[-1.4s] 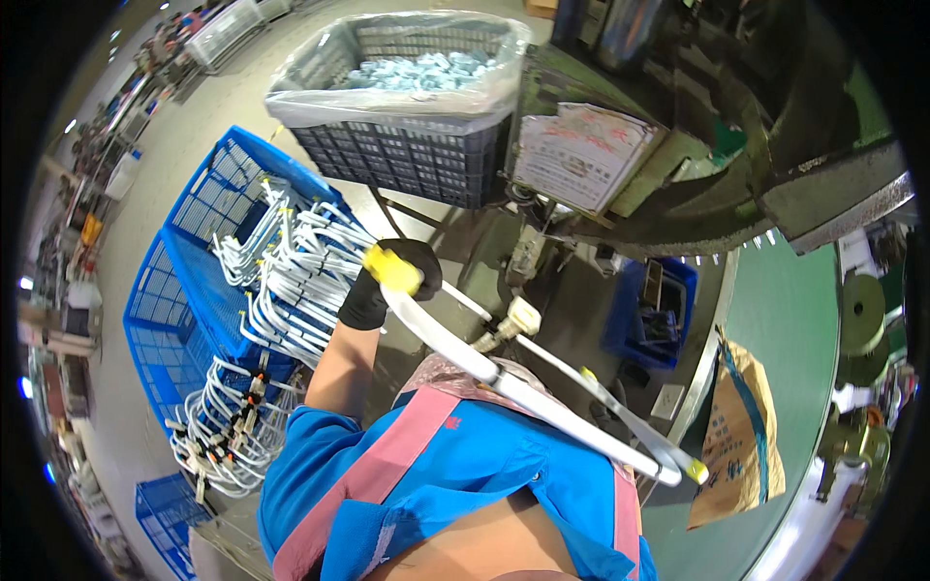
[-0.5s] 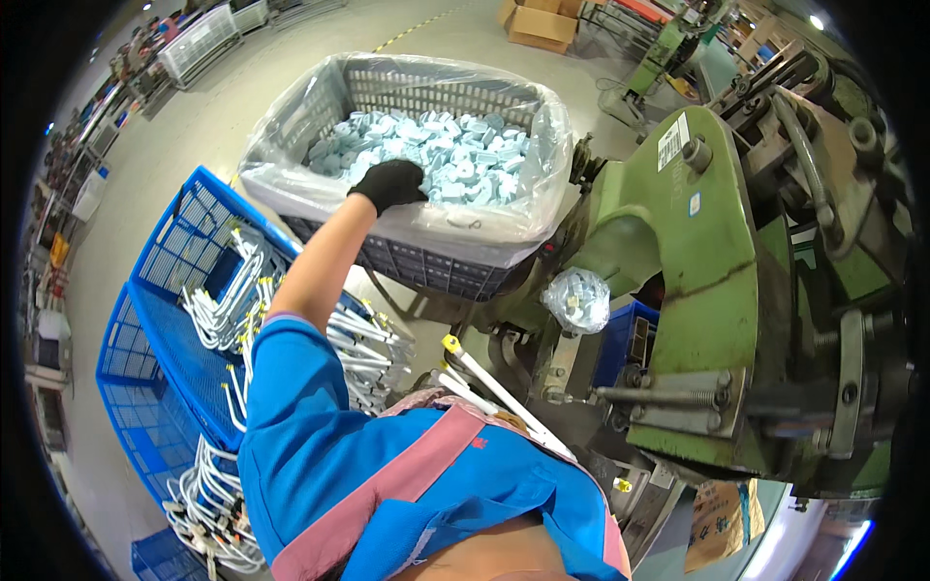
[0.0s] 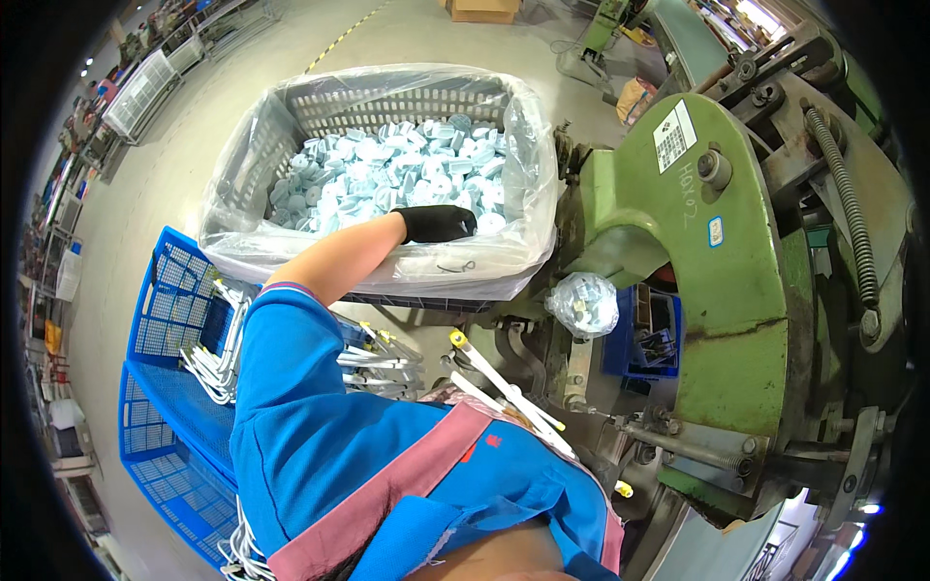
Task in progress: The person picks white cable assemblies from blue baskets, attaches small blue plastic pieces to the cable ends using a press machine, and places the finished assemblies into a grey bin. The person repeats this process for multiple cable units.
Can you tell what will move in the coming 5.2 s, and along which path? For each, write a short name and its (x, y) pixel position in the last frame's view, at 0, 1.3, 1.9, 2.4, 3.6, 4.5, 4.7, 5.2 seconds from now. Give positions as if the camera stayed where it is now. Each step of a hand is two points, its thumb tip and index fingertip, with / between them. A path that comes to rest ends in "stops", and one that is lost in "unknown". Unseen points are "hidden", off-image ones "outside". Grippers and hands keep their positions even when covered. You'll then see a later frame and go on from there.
white tube frame assembly with yellow end caps: (520, 407) (527, 419) (580, 436) (577, 420) (571, 407) (556, 387) (554, 383) (563, 397)
light blue round plastic joint piece: (490, 224) (560, 384) (596, 407) (594, 413) (589, 403) (578, 387) stops
left hand: (466, 240)/(470, 237) (561, 395)/(573, 363) (603, 417)/(599, 399) (584, 416)/(582, 390) (524, 410)/(515, 396) (580, 456)/(582, 431) (572, 475)/(576, 448) (581, 459)/(565, 432)
right hand: (564, 462)/(569, 449) (584, 461)/(588, 439) (621, 453)/(625, 433) (619, 435)/(620, 413) (650, 394)/(644, 366) (610, 409)/(615, 390) stops

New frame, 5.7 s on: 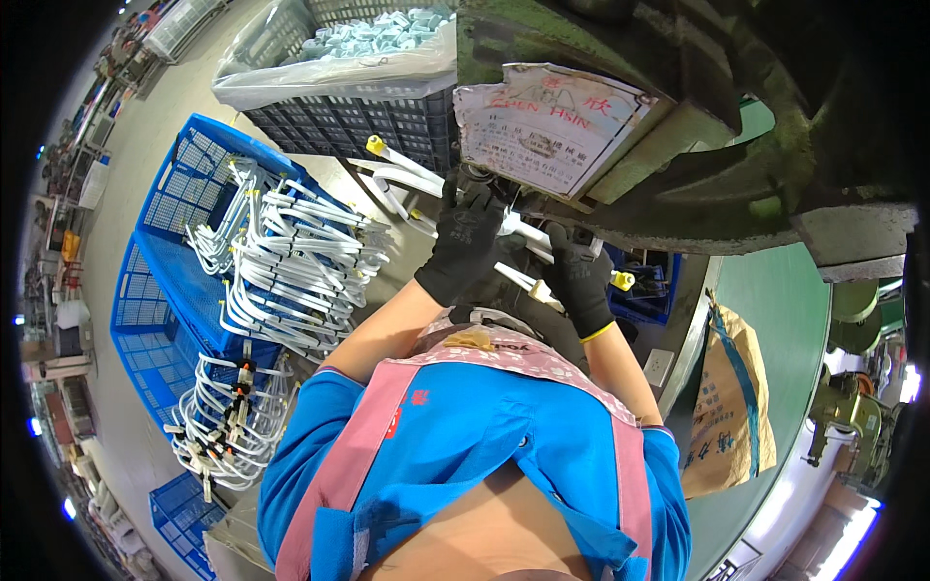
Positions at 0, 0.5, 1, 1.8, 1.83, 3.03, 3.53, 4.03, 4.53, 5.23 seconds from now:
white tube frame assembly with yellow end caps: (511, 232) (490, 230) (494, 226) (496, 229) (496, 229) (396, 400) (226, 560) outside outside outside
light blue round plastic cap: (486, 245) (509, 226) (525, 226) (526, 231) (526, 232) (431, 391) (256, 555) outside outside outside
left hand: (523, 239)/(508, 191) (438, 197)/(441, 181) (450, 192)/(445, 189) (451, 195)/(449, 191) (450, 195)/(449, 191) (342, 428)/(324, 410) (314, 551)/(284, 545) outside outside outside
right hand: (539, 259)/(547, 232) (541, 257)/(553, 229) (553, 257)/(561, 235) (558, 260)/(566, 243) (559, 260)/(566, 242) (454, 418)/(434, 410) outside/(267, 571) (153, 537)/(142, 511) outside outside

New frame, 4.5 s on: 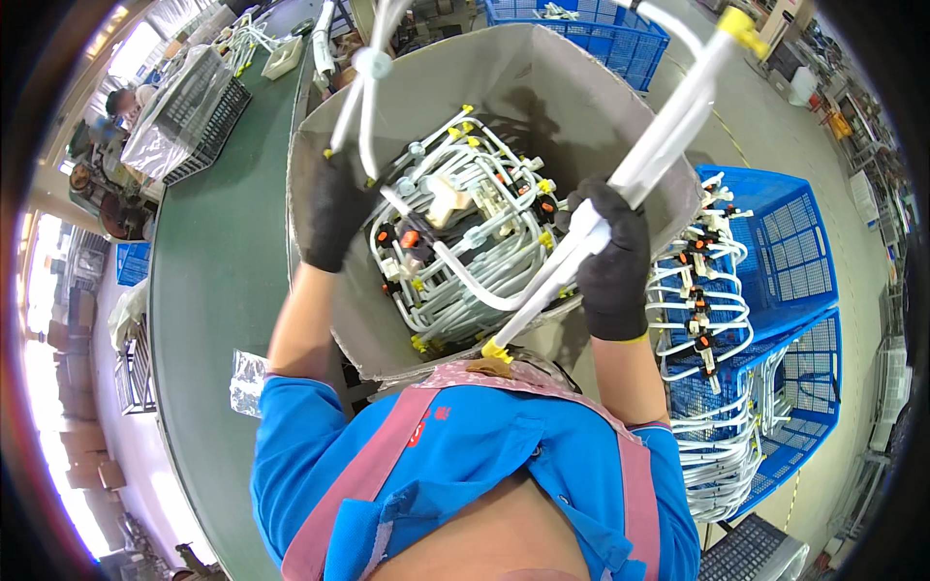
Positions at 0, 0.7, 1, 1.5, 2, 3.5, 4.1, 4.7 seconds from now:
white tube frame assembly with yellow end caps: (509, 218) (470, 182) (463, 178) (465, 216) (501, 217) hidden hidden hidden
light blue round plastic cap: (589, 228) (521, 214) (510, 214) (476, 245) (492, 242) hidden hidden hidden
bent white tube with black and cream clips: (699, 316) (699, 316) (699, 316) (699, 316) (699, 316) (665, 333) (710, 356) (720, 355)
left hand: (375, 172)/(347, 144) (390, 214)/(390, 219) (381, 216)/(379, 221) (425, 269)/(422, 268) (539, 183)/(543, 172) (704, 332)/(690, 329) (748, 330)/(741, 347) (783, 355)/(773, 364)
right hand: (605, 199)/(591, 196) (522, 188)/(520, 189) (515, 186)/(510, 193) (524, 270)/(529, 268) (662, 391)/(663, 385) (688, 483)/(682, 484) (701, 497)/(698, 496) (705, 453)/(699, 459)

